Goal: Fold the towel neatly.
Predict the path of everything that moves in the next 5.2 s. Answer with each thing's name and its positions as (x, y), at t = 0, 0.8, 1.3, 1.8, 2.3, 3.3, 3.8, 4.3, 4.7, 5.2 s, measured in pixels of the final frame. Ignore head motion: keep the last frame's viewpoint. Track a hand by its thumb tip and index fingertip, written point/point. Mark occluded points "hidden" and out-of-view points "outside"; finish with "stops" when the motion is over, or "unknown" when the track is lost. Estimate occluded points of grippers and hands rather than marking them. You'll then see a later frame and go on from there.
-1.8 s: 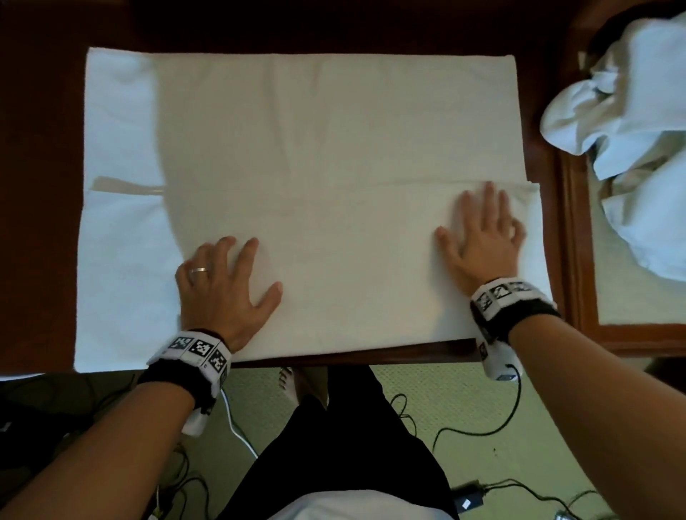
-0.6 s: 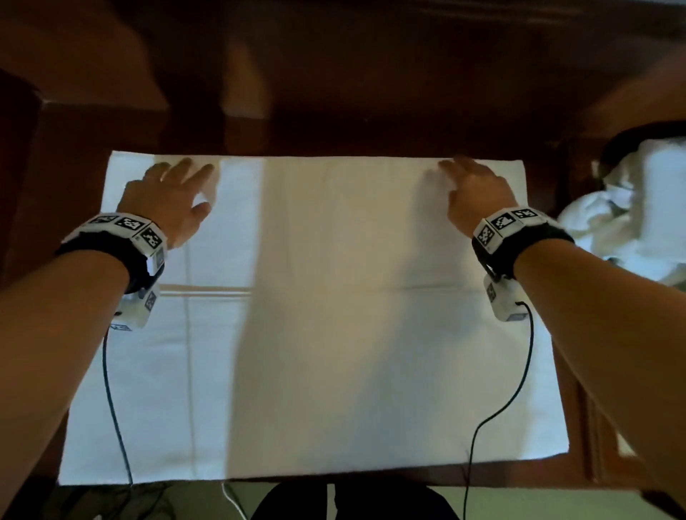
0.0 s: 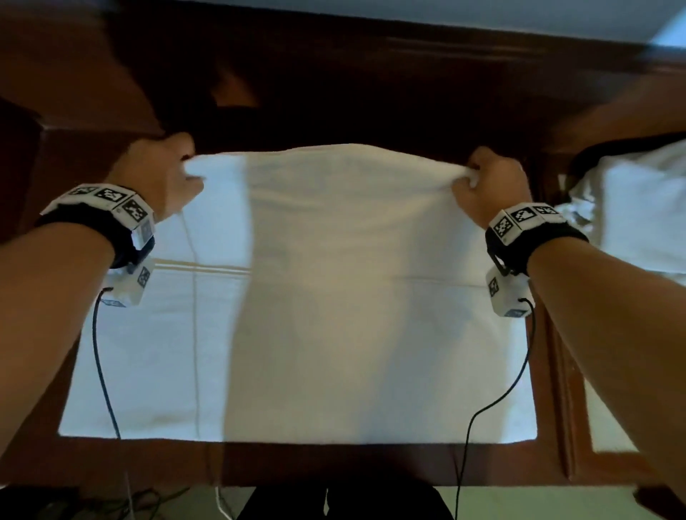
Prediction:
white towel with gold hotel lettering: (316, 289) (294, 372) (298, 391) (298, 391) (298, 391) (283, 356) (284, 366) (453, 303) (424, 343) (409, 339)
left hand: (194, 178)/(188, 161) (180, 429)/(183, 386) (179, 437)/(192, 394) (81, 450)/(110, 412) (184, 403)/(170, 356) (252, 388)/(238, 339) (253, 395)/(241, 347) (303, 403)/(297, 378) (284, 342)/(289, 303) (288, 371)/(316, 359)
right hand: (461, 179)/(465, 172) (470, 443)/(467, 407) (499, 461)/(480, 409) (423, 453)/(400, 417) (325, 423)/(333, 377) (514, 389)/(522, 362) (489, 384)/(502, 390) outside (436, 371)/(448, 354) (385, 473)/(376, 416)

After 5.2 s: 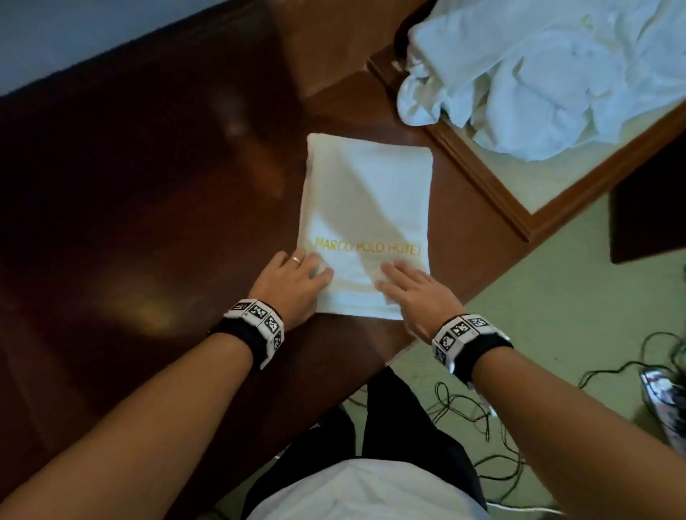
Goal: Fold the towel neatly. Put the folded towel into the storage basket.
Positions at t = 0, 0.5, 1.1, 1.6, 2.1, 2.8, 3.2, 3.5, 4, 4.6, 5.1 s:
white towel with gold hotel lettering: (367, 220) (362, 223) (366, 231) (366, 237) (366, 237) (370, 253) (385, 260) (471, 222) outside outside outside
left hand: (304, 302)/(317, 281) (305, 314)/(309, 293) (328, 335)/(331, 313) (358, 290)/(341, 247) (329, 217)/(306, 181) (340, 281)/(308, 286) (376, 279)/(345, 282) (451, 204)/(417, 210) outside outside outside
right hand: (417, 322)/(386, 292) (424, 311)/(412, 296) (431, 323)/(430, 309) (388, 289)/(392, 255) (381, 217)/(386, 186) (407, 280)/(432, 281) (423, 275)/(445, 275) (510, 224)/(522, 230) outside outside outside

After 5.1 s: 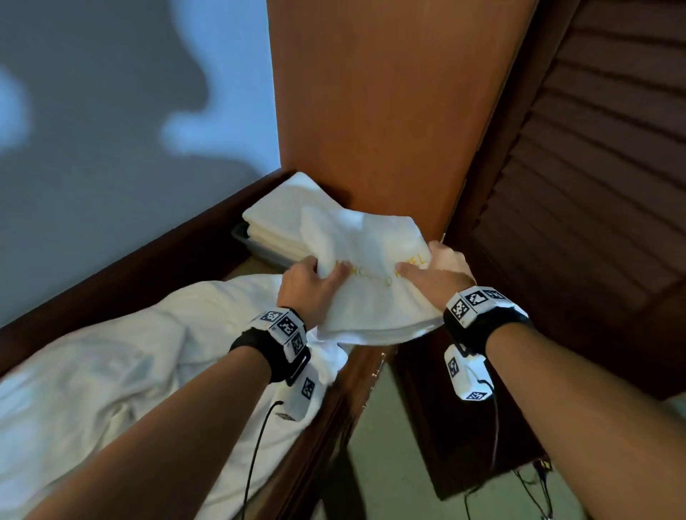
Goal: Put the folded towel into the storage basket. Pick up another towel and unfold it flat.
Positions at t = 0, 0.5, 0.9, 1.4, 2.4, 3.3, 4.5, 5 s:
white towel with gold hotel lettering: (370, 273) (355, 158) (329, 169) (328, 183) (260, 290) stops
left hand: (349, 260)/(333, 275) (344, 209)/(331, 214) (320, 216)/(312, 228) (314, 226)/(295, 238) (291, 213)/(276, 202) outside unknown
right hand: (397, 263)/(419, 264) (360, 186)/(372, 183) (333, 195)/(338, 195) (352, 210)/(349, 205) (321, 230)/(312, 215) (132, 412)/(148, 410) outside unknown

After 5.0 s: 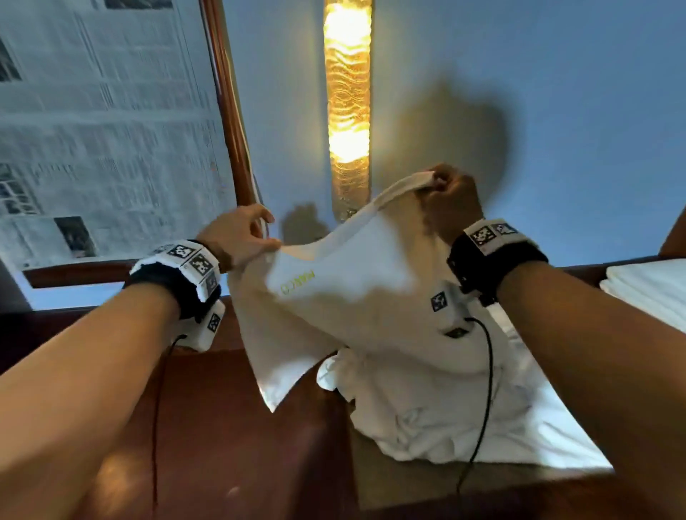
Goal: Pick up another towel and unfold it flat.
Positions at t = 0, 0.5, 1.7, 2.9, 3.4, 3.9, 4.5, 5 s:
second white towel with gold lettering: (359, 289) (379, 315) (425, 273) (316, 462) (374, 436) (383, 423) (305, 417) outside
left hand: (283, 242)/(274, 226) (344, 194)/(328, 226) (388, 176)/(372, 212) (283, 242)/(301, 269) (330, 182)/(338, 212) (358, 227)/(374, 255) (240, 196)/(241, 231) outside
right hand: (421, 186)/(416, 189) (378, 238)/(392, 244) (491, 264)/(493, 276) (459, 338)/(447, 349) (389, 263)/(402, 272) (410, 245)/(393, 250) (394, 326)/(418, 348) (1, 451)/(23, 401)

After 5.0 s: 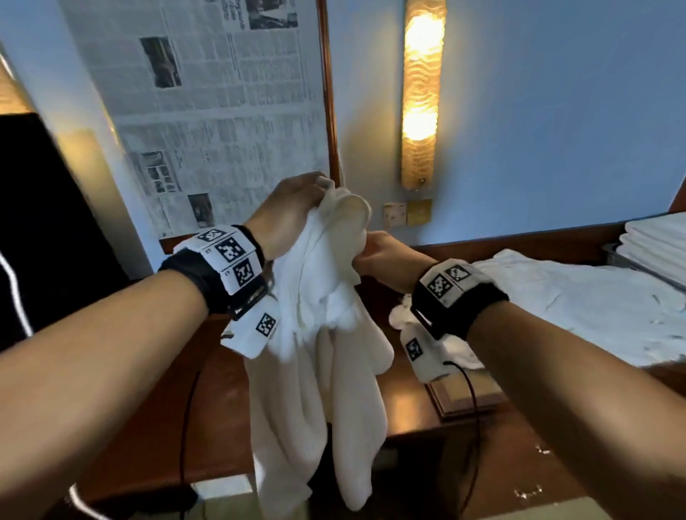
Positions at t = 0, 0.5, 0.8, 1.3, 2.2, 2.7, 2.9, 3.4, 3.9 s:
second white towel with gold lettering: (319, 343) (210, 411) (211, 391) (197, 425) (190, 301) (204, 339) (230, 369) (284, 364) (270, 387)
left hand: (321, 188)/(336, 190) (206, 213)/(198, 238) (161, 209)/(146, 231) (110, 137)/(122, 147) (139, 26)/(139, 19) (174, 130)/(195, 166) (199, 180)/(210, 198) (228, 188)/(230, 204) (124, 219)/(126, 230)
right hand: (341, 272)/(332, 256) (268, 325)/(269, 308) (338, 306)/(337, 321) (265, 117)/(240, 126) outside/(140, 7) (179, 116)/(183, 131) (201, 159)/(213, 167) (276, 249)/(288, 264) (440, 397)/(441, 403)

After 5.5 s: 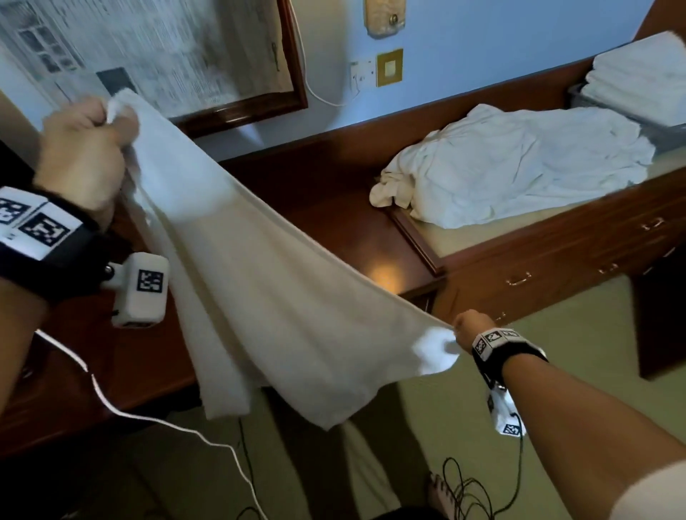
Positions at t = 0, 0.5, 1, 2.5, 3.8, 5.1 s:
second white towel with gold lettering: (273, 295) (284, 283) (316, 203) (235, 260) (280, 294) (263, 355)
left hand: (135, 114)/(145, 140) (263, 122)/(272, 130) (257, 129)/(255, 140) (153, 216)/(164, 234) (129, 308)/(157, 310) (28, 371)/(34, 371)
right hand: (459, 334)/(454, 337) (268, 136)/(270, 143) outside (180, 57)/(178, 67) (348, 137)/(353, 137) (427, 244)/(429, 242)

